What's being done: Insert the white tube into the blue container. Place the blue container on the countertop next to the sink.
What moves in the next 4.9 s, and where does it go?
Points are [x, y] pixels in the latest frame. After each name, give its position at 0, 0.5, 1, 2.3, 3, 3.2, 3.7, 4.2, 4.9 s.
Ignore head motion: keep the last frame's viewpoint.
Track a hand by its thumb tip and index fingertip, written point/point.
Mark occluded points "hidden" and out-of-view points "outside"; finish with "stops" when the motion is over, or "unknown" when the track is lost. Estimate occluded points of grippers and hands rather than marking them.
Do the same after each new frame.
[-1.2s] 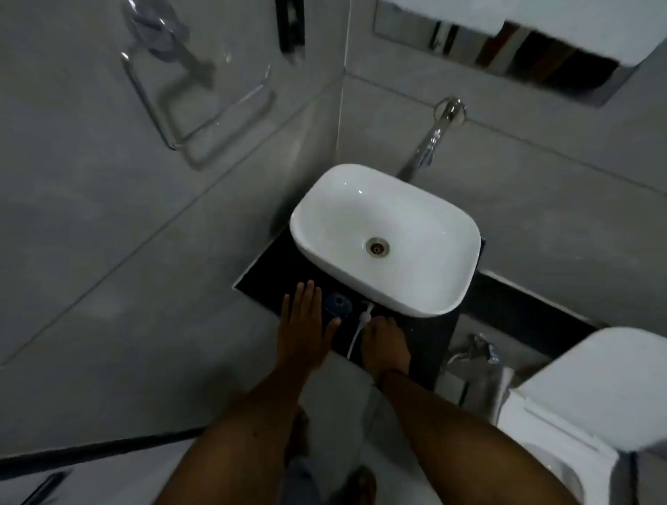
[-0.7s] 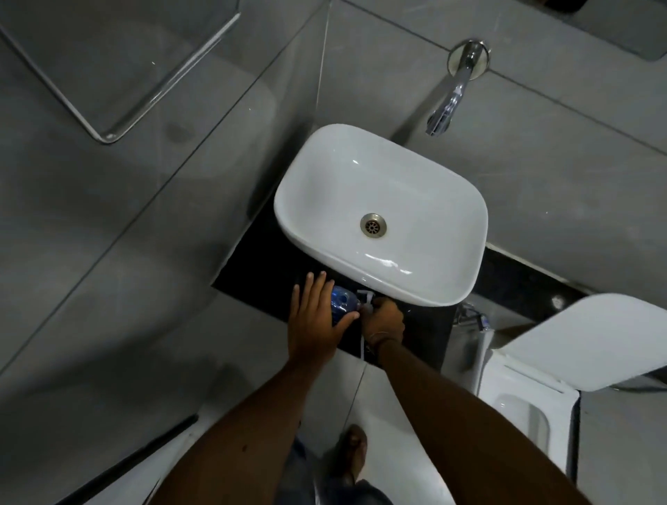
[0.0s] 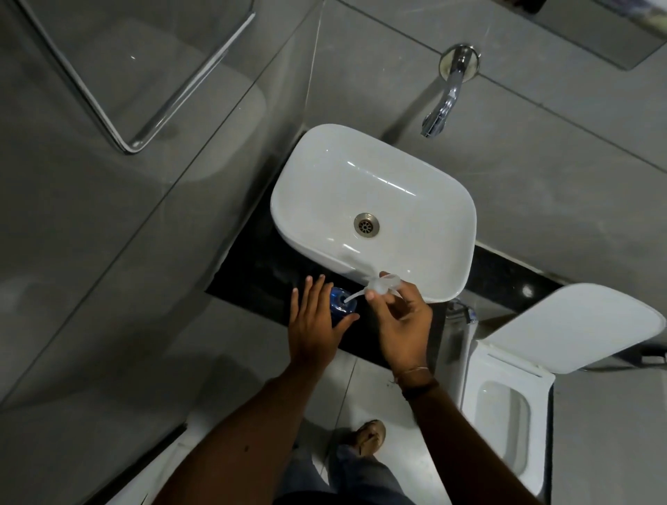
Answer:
blue container: [341, 303] [341, 303] [341, 303] [341, 303] [341, 303] [341, 303] [341, 303] [340, 305] [275, 268]
white pump head with tube: [376, 287] [345, 297] [347, 300] [345, 296] [343, 299] [344, 301] [345, 302] [346, 299] [279, 261]
left hand: [353, 313]/[326, 285] [343, 308]/[326, 286] [338, 308]/[325, 286] [335, 309]/[325, 285] [353, 312]/[326, 285] [357, 313]/[327, 285] [357, 315]/[327, 285] [355, 315]/[327, 285] [287, 278]/[260, 251]
right hand: [370, 294]/[378, 276] [338, 307]/[341, 292] [337, 313]/[354, 303] [334, 302]/[340, 294] [341, 297]/[337, 287] [348, 301]/[330, 294] [353, 296]/[336, 293] [357, 306]/[348, 303] [291, 267]/[283, 265]

